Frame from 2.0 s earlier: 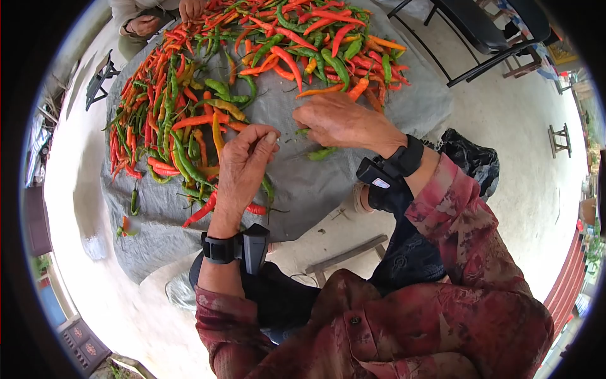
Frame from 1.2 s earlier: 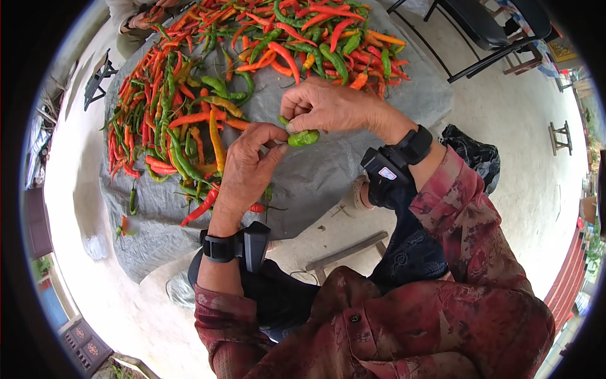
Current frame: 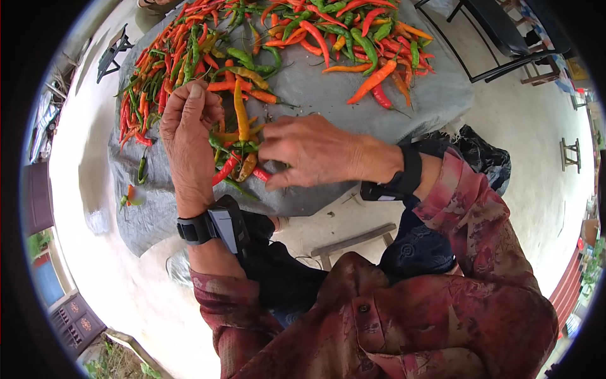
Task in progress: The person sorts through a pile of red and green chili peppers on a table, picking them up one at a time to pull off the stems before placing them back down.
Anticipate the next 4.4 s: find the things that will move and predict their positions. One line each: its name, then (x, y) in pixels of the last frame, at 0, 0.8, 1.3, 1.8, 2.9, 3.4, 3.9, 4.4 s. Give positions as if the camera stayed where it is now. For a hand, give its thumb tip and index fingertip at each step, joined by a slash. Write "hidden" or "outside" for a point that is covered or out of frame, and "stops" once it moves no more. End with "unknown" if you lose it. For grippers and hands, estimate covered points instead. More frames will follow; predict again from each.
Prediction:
red chili: (261, 174) (296, 89) (304, 47) (378, 44) stops
slender green chili: (296, 156) (296, 156) (296, 156) (294, 111) hidden hidden hidden hidden
long yellow chili: (241, 109) (241, 109) (241, 109) (241, 109) (241, 104) (277, 65) (357, 1) (376, 16)
long green chili: hidden (266, 134) (266, 134) (266, 134) (266, 134) (266, 134) (266, 134) (252, 100)
left hand: (195, 90)/(207, 86) (237, 97)/(248, 98) (285, 93)/(289, 101) (217, 86)/(230, 90) (228, 103)/(225, 99) (276, 107)/(263, 96) (243, 126)/(234, 108) (247, 102)/(245, 94)
right hand: (278, 182)/(267, 155) (324, 100)/(322, 90) (302, 61)/(298, 55) (306, 124)/(311, 111) outside/(370, 4) (267, 89)/(273, 98) (364, 2)/(346, 6) (283, 71)/(282, 72)

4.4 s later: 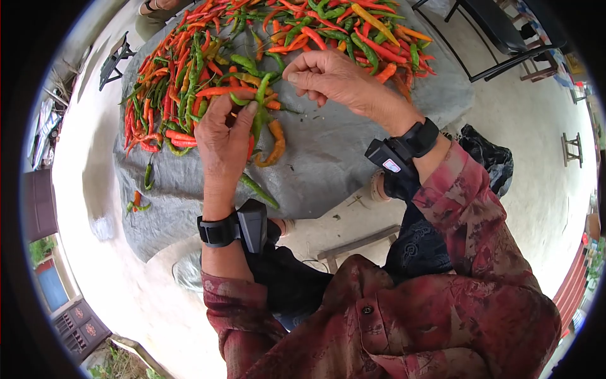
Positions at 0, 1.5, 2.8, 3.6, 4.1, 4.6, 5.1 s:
long green chili: (259, 106) (334, 63) hidden (376, 31) stops
wavy green chili: hidden (297, 64) (367, 21) hidden hidden hidden hidden
orange chili with yellow tip: hidden hidden (288, 105) (293, 70) (310, 51) hidden hidden
left hand: (253, 108)/(251, 100) (295, 92)/(293, 86) (246, 97)/(247, 97) (292, 100)/(280, 89) (279, 97)/(276, 94) (199, 96)/(207, 92) (222, 94)/(229, 89)
right hand: (287, 77)/(286, 78) (328, 54)/(323, 52) (370, 19)/(363, 31) (326, 60)/(329, 55) (303, 46)/(303, 60) (257, 73)/(262, 61) (236, 84)/(247, 54)

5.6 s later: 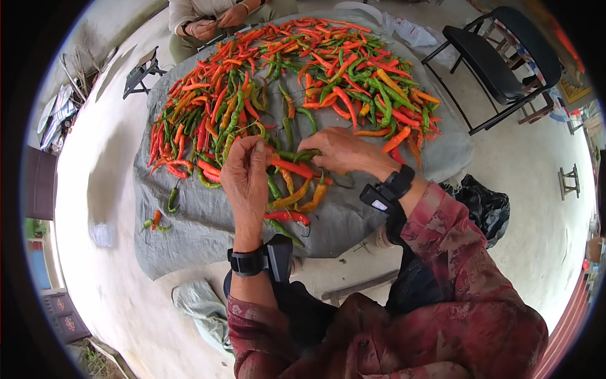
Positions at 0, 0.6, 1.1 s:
wrinkled yellow-green chili: hidden (362, 145) (349, 131)
curved green chili: (299, 155) (375, 115) (375, 118)
left hand: (259, 145)/(263, 140) (325, 146)/(323, 145) (342, 157)/(336, 156)
right hand: (317, 159)/(305, 151) (351, 120)/(347, 128) (356, 101)/(345, 110)

